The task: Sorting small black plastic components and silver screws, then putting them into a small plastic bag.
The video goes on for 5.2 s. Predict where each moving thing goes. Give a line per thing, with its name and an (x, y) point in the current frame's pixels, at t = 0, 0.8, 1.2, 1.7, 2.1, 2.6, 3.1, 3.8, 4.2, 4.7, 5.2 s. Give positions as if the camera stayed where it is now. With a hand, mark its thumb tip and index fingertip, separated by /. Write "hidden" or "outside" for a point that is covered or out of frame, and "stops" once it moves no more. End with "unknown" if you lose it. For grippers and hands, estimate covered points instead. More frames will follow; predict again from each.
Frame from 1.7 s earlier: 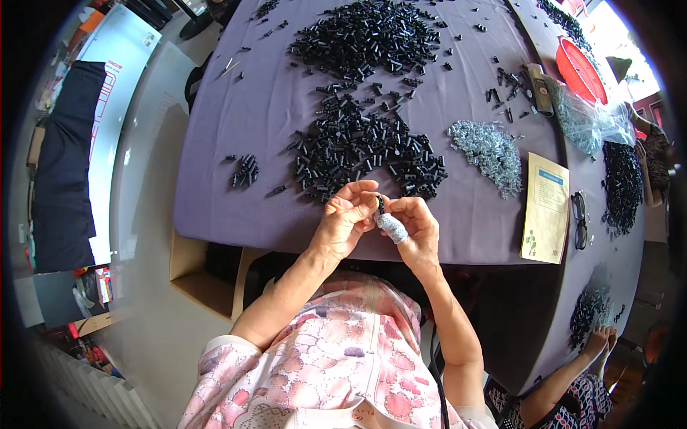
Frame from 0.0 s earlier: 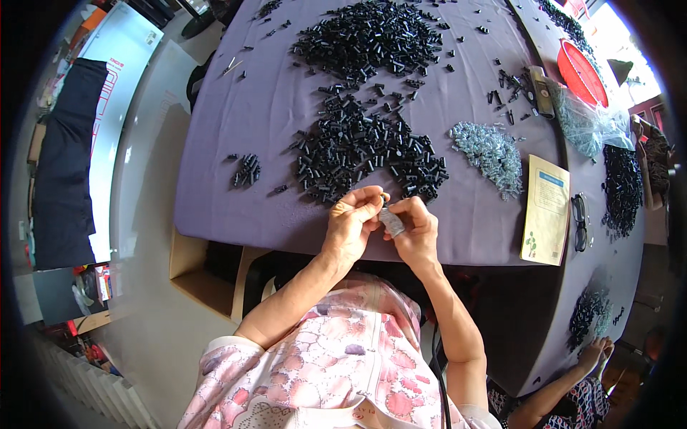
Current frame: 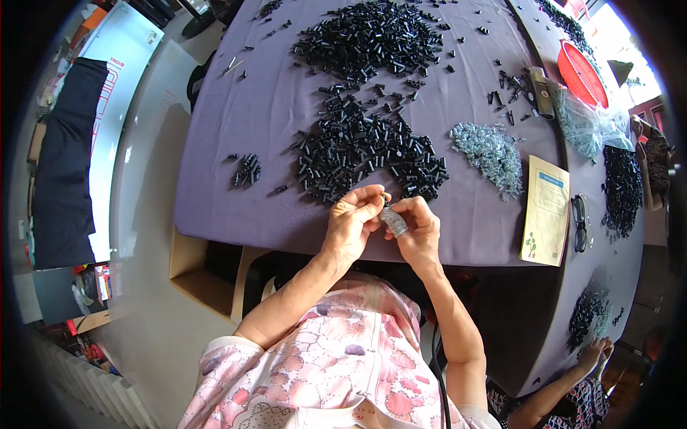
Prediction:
small black plastic tube: (385, 208) (386, 211) (385, 211) (391, 208) (395, 206) (396, 205) (416, 208) hidden hidden (417, 209) (417, 209)
left hand: (376, 199)/(379, 189) (381, 199)/(383, 193) (380, 199)/(380, 193) (381, 199)/(382, 195) (375, 196)/(380, 189) (377, 198)/(381, 191) (379, 201)/(381, 195) (392, 206)/(392, 204) (390, 215)/(391, 212) (387, 208)/(391, 208) (392, 215)/(393, 215)
right hand: (388, 218)/(391, 211) (393, 217)/(392, 211) (391, 218)/(391, 213) (391, 217)/(395, 212) (396, 219)/(400, 207) (401, 223)/(400, 201) (418, 227)/(419, 207) (424, 226)/(420, 210) (414, 237)/(402, 213) (414, 240)/(413, 223) (408, 246)/(405, 229)

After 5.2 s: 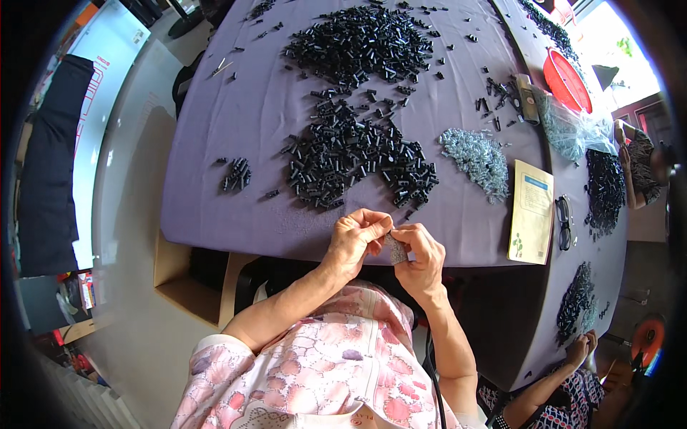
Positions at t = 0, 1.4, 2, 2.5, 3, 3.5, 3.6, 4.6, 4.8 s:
small black plastic tube: (409, 213) (409, 213) (409, 213) (409, 213) (409, 213) (409, 213) (409, 213) (406, 219) (395, 220)
small black plastic cap: hidden (368, 203) (374, 210) (382, 215) (382, 219) (379, 219) (379, 219) (382, 215) (387, 213)
left hand: (384, 219)/(385, 219) (356, 195)/(363, 193) (362, 201)/(367, 200) (372, 207)/(375, 204) (372, 210)/(375, 208) (372, 210)/(376, 211) (371, 210)/(376, 211) (374, 205)/(379, 205) (378, 203)/(382, 202)
right hand: (400, 249)/(398, 233) (392, 221)/(385, 207) (389, 227)/(389, 219) (391, 230)/(399, 209) (395, 231)/(397, 215) (419, 234)/(422, 220) (423, 235)/(424, 221) (415, 238)/(412, 218) (401, 238)/(399, 222)

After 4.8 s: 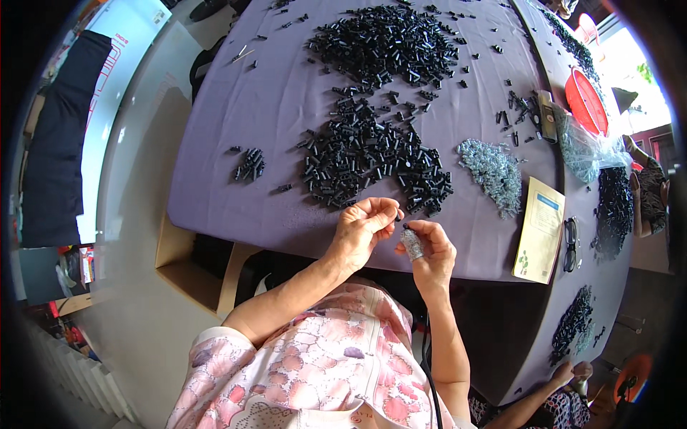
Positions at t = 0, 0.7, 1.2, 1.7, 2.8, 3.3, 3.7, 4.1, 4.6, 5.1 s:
left hand: (389, 207)/(394, 206) (393, 214)/(397, 212) (395, 217)/(398, 215) (394, 222)/(398, 214) (394, 221)/(399, 211) (395, 222)/(398, 214) (398, 223)/(400, 215) (399, 225)/(402, 216) (399, 220)/(400, 212) (403, 225)/(404, 216)

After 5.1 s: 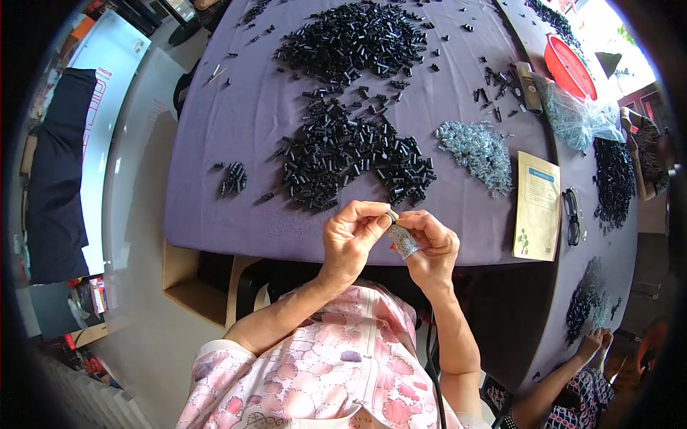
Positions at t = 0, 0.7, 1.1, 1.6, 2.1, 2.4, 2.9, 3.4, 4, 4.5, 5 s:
right hand: (394, 238)/(397, 223) (392, 228)/(392, 221) (391, 225)/(384, 222) (392, 230)/(388, 226) (409, 239)/(394, 226) (400, 230)/(390, 220) (400, 233)/(390, 223) (402, 241)/(391, 217) (388, 234)/(383, 228) (383, 240)/(387, 228) (388, 236)/(390, 229)

